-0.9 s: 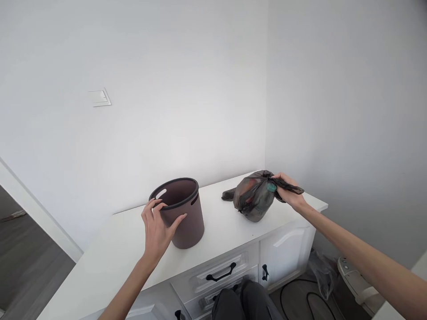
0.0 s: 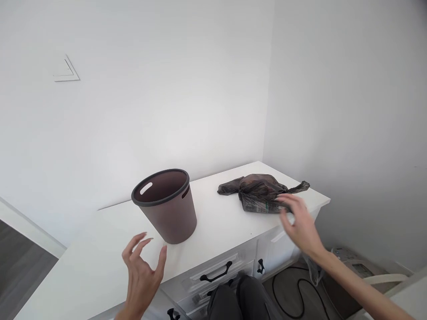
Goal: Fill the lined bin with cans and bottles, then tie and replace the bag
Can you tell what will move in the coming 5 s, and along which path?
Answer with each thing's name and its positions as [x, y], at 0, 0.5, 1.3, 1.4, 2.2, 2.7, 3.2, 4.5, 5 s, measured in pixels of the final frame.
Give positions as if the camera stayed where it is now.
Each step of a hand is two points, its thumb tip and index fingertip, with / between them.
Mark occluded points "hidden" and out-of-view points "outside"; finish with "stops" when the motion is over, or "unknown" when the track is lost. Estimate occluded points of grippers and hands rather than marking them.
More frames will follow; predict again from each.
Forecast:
translucent black trash bag: [230, 187] [220, 192] [205, 246] [209, 266] [209, 308] outside outside hidden [128, 229]
left hand: [165, 243]/[150, 233] [151, 253]/[150, 253] [161, 266]/[161, 262] [172, 271]/[170, 259] [178, 275]/[187, 281] outside/[222, 307] [181, 300]/[183, 291] unknown

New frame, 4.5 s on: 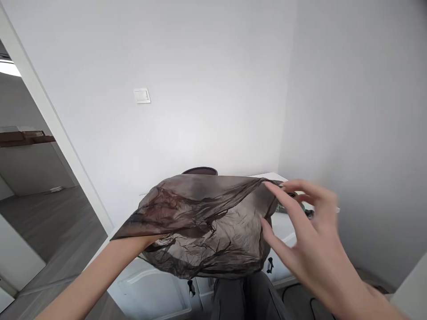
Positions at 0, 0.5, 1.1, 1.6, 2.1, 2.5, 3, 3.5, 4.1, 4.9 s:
small mauve plastic bin: [200, 172] [200, 172] [200, 172] [200, 172] [200, 172] [200, 172] [200, 172] [200, 172] [201, 182] [240, 170]
translucent black trash bag: [204, 224] [197, 185] [206, 162] [207, 174] [201, 176] [204, 188] [203, 192] [202, 195] [214, 184] [247, 166]
right hand: [275, 224]/[269, 192] [190, 193]/[180, 175] [197, 164]/[188, 147] [195, 186]/[193, 186] [192, 184]/[192, 185] [209, 162]/[208, 170] unknown

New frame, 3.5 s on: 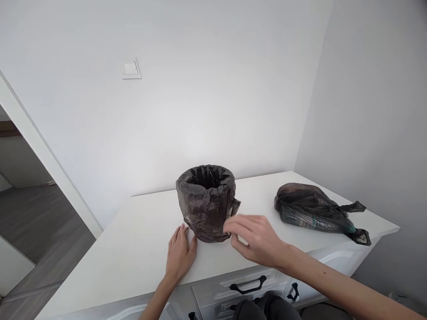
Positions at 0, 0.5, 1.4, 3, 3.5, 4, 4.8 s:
small mauve plastic bin: [208, 206] [222, 196] [265, 170] stops
translucent black trash bag: [312, 210] [312, 210] [312, 210] [308, 203] [257, 206] [220, 227] [223, 229]
translucent black trash bag: [207, 201] [223, 186] [265, 162] stops
left hand: [194, 235]/[190, 226] [195, 237]/[190, 229] [200, 236]/[194, 226] [200, 235]/[194, 223] [200, 236]/[195, 225] [190, 237]/[186, 226] [214, 255]/[220, 245]

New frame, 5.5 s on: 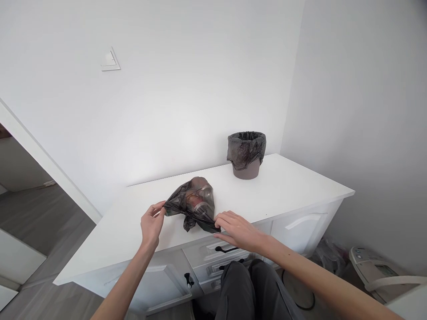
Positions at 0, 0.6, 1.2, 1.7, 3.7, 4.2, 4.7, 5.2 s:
translucent black trash bag: [194, 203] [204, 204] [195, 213] [191, 219] [196, 217] [193, 214] [191, 212] [188, 214]
left hand: [166, 205]/[167, 205] [189, 217]/[196, 217] [162, 205]/[163, 205] [173, 235]/[173, 233] unknown
right hand: [214, 237]/[218, 234] [206, 234]/[208, 231] [233, 234]/[230, 243] [210, 259]/[207, 240] [215, 202]/[216, 209] [214, 209]/[214, 210] [219, 209]/[217, 210] [218, 209]/[217, 210]

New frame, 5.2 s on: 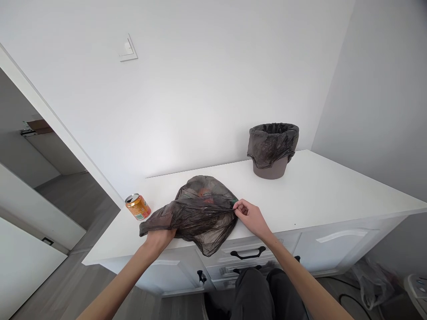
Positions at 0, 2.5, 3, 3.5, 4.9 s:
translucent black trash bag: [202, 212] [201, 221] [202, 223] [201, 223] [207, 207]
orange soda can: [206, 196] [206, 196] [206, 196] [206, 196] [210, 223]

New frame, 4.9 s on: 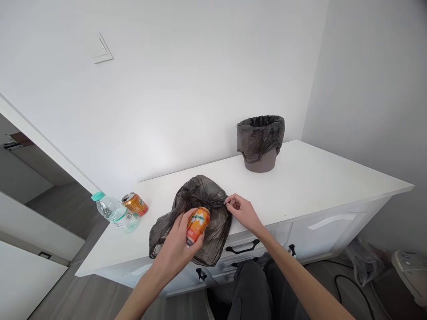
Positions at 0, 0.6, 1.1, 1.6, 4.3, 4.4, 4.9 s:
translucent black trash bag: [197, 209] [196, 225] [197, 225] [199, 222] [191, 226] [193, 230] [194, 259]
orange soda can: [197, 226] [90, 255] [107, 245] stops
left hand: [200, 233]/[196, 208] [103, 252]/[106, 246] [126, 242]/[110, 242] [142, 254]/[145, 253] unknown
right hand: [227, 205]/[226, 206] [224, 209]/[225, 209] [225, 210]/[226, 210] [225, 208]/[229, 198] [227, 198]/[229, 207] [228, 202]/[231, 210] [226, 217]/[222, 213]

